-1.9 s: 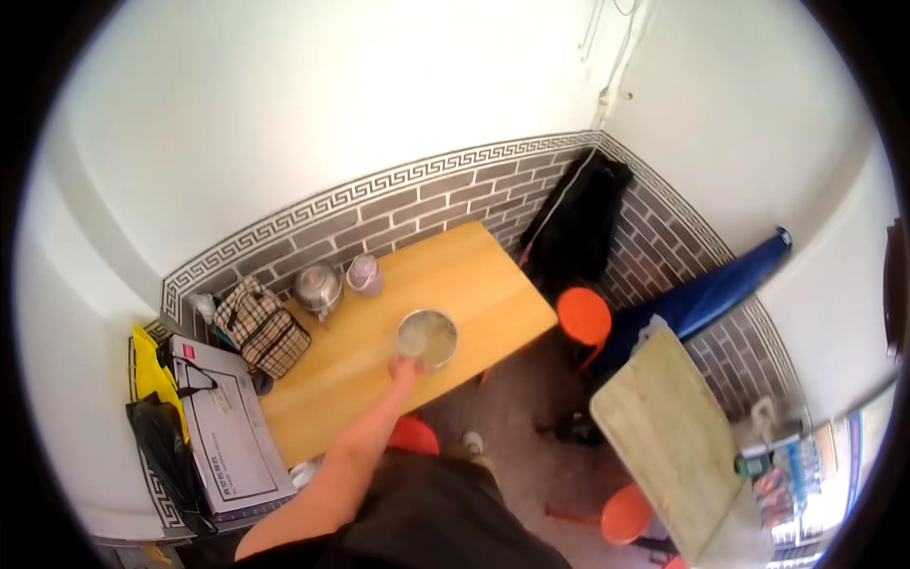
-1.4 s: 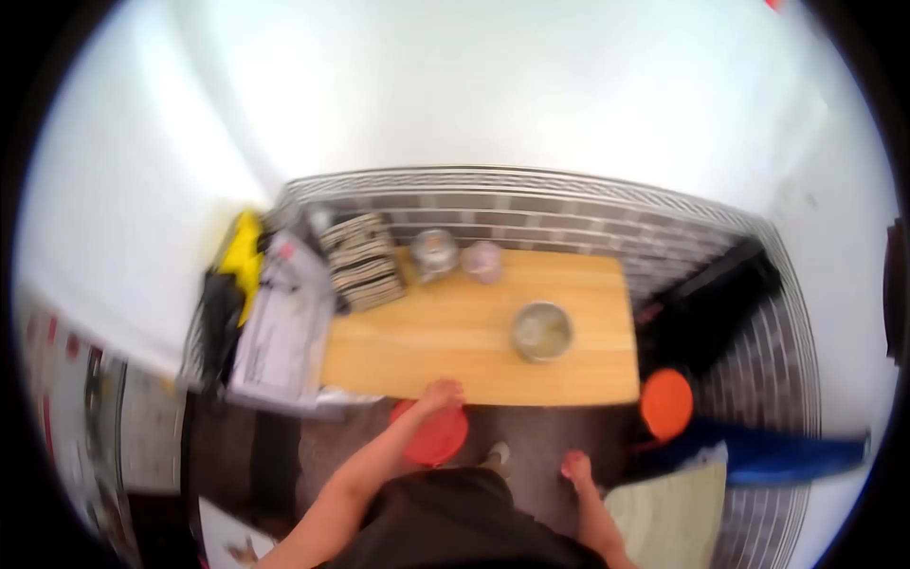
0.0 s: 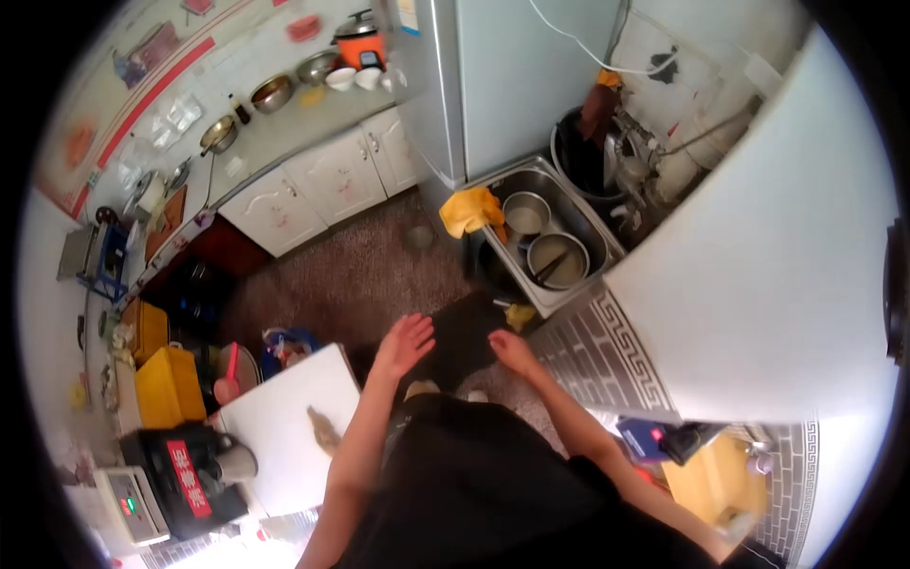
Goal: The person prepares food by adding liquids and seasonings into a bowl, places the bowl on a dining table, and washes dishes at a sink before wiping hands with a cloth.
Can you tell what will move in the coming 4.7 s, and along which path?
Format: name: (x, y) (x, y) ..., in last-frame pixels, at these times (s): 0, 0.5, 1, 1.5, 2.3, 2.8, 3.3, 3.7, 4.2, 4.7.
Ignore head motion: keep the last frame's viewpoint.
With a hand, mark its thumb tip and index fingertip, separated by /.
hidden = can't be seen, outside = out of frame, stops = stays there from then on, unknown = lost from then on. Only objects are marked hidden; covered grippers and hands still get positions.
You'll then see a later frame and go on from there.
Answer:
dark red cloth: (599, 111) (599, 111) (599, 111) (599, 111) (599, 111) (588, 91) (467, 112) (416, 133) (403, 95) (393, 119)
left hand: (404, 318)/(421, 315) (442, 191)/(456, 200) (492, 185)/(504, 195) (513, 173)/(525, 180) (479, 139)/(482, 130) (462, 138)/(465, 132) (457, 89)/(474, 101) (396, 90)/(414, 95) (409, 99)/(412, 95) (391, 107)/(396, 107)
right hand: (490, 344)/(490, 340) (534, 222)/(532, 223) (527, 196)/(519, 195) (513, 184)/(519, 181) (567, 150)/(579, 146) (606, 74)/(609, 79) (452, 89)/(447, 96) (401, 93)/(400, 80) (413, 83)/(408, 82) (381, 104)/(393, 95)

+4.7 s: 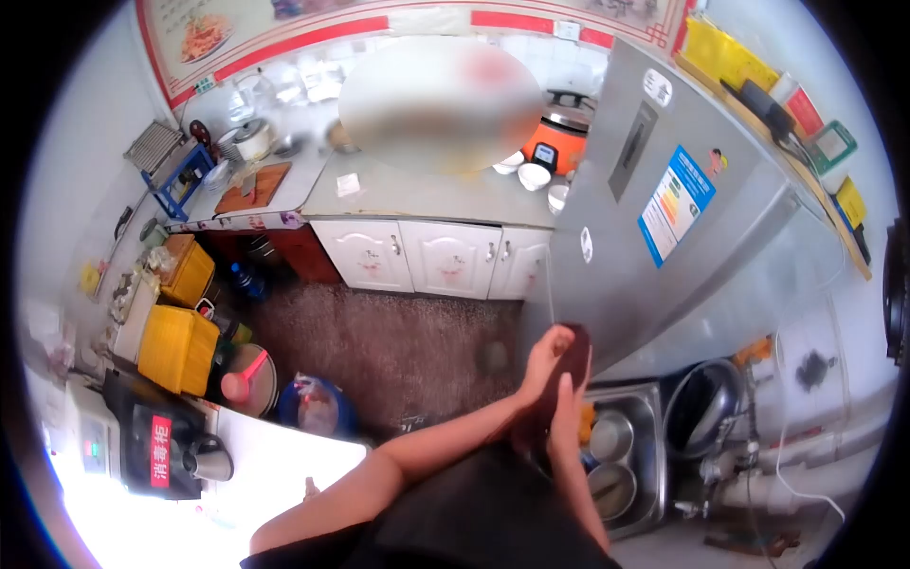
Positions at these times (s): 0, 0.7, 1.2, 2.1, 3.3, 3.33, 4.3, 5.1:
dark red cloth: (566, 370) (544, 380) (719, 402) hidden hidden hidden hidden hidden
left hand: (573, 347)/(576, 340) (561, 365)/(564, 350) (632, 450)/(651, 430) outside unknown
right hand: (570, 372)/(586, 345) (541, 386)/(593, 318) (758, 389)/(765, 384) outside/(333, 566) unknown

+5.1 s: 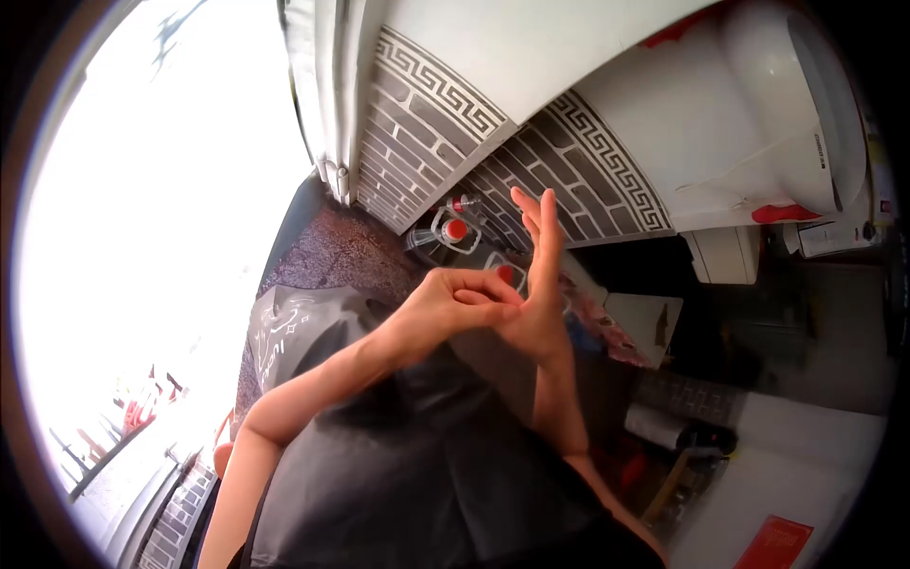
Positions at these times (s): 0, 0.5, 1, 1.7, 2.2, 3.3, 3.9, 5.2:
left hand: (509, 313)/(513, 310) (513, 331)/(519, 327) (527, 352)/(533, 350) (524, 363)/(530, 359) (524, 370)/(523, 358) (540, 394)/(546, 378) (531, 386)/(535, 377) (524, 350)/(523, 352)
right hand: (467, 287)/(553, 191) (474, 305)/(559, 208) (491, 327)/(574, 238) (488, 337)/(581, 257) (493, 356)/(626, 308) (533, 395)/(595, 380) (516, 369)/(580, 400) (486, 416)/(552, 240)

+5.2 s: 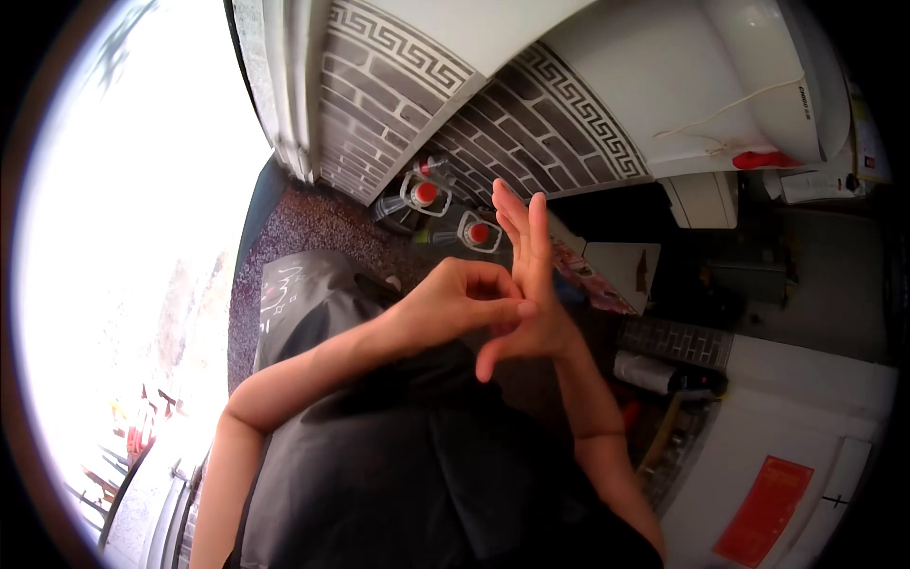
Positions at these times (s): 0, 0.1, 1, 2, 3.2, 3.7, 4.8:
left hand: (521, 310)/(519, 312) (520, 312)/(518, 312) (515, 313)/(519, 312) (501, 324)/(495, 320) (512, 346)/(520, 355) (509, 352)/(514, 360) (357, 312)/(368, 303)
right hand: (490, 385)/(542, 190) (488, 383)/(537, 190) (493, 378)/(518, 184) (462, 325)/(498, 205) (514, 419)/(491, 226) (494, 420)/(475, 241) (353, 361)/(286, 233)

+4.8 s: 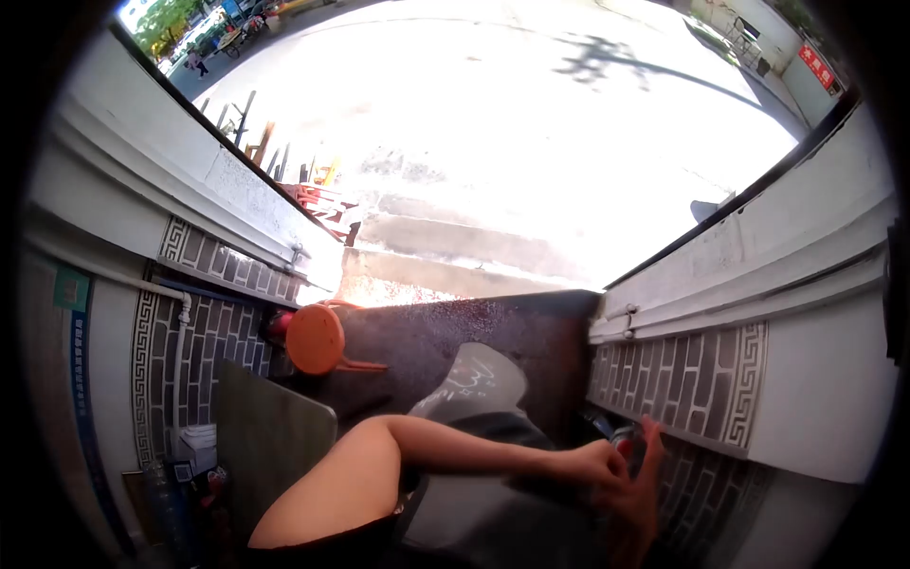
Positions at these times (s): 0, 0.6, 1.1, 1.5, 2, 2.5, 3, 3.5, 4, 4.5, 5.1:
left hand: (621, 488)/(620, 488) (532, 318)/(533, 312) (524, 207)/(524, 203) (548, 146)/(539, 148) (543, 154)/(544, 155) (542, 210)/(554, 213) (489, 482)/(502, 483) outside outside outside outside
right hand: (587, 498)/(657, 425) (522, 305)/(529, 254) (511, 213)/(518, 163) (545, 149)/(560, 112) (539, 151)/(565, 118) (520, 228)/(534, 228) (520, 424)/(540, 424) outside outside outside outside

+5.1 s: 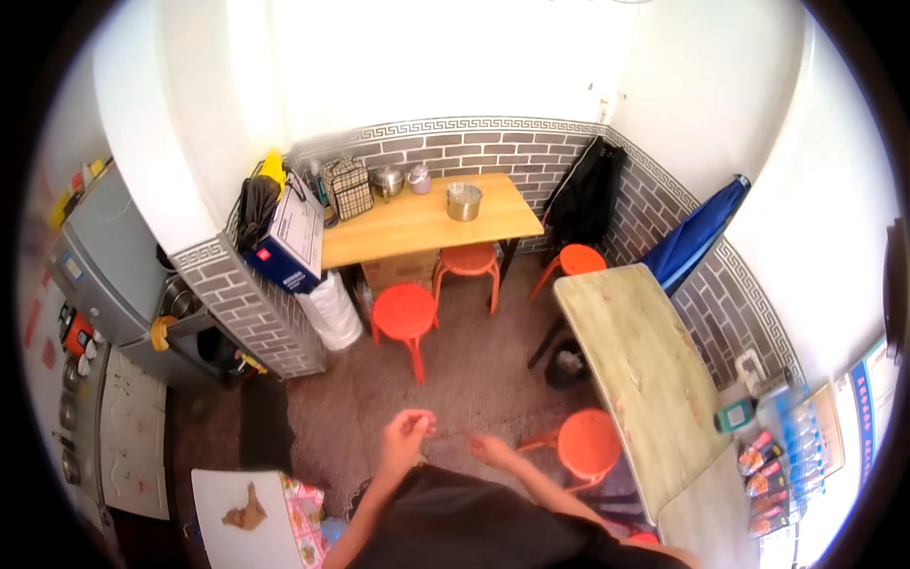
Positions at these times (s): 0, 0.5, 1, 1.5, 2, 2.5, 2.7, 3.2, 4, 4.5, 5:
clear plastic scoop: (458, 191) (458, 191) (455, 195) (347, 251) (212, 341) (145, 354) (117, 369) (98, 368) (88, 347) stops
left hand: (425, 421)/(430, 417) (395, 280)/(398, 281) (370, 241)/(372, 243) (294, 273)/(296, 274) (190, 365)/(191, 363) (128, 379)/(130, 388) (109, 375)/(110, 386) (73, 386)/(77, 390) (64, 386)/(66, 389) (62, 372)/(65, 377) (61, 380)/(64, 384)
right hand: (469, 448)/(468, 438) (482, 291)/(484, 288) (458, 197)/(459, 192) (375, 216)/(375, 214) (214, 335)/(212, 333) (145, 352)/(145, 351) (117, 365)/(116, 364) (95, 364)/(97, 364) (86, 340)/(86, 338) (97, 337)/(96, 335) (82, 323)/(83, 320)

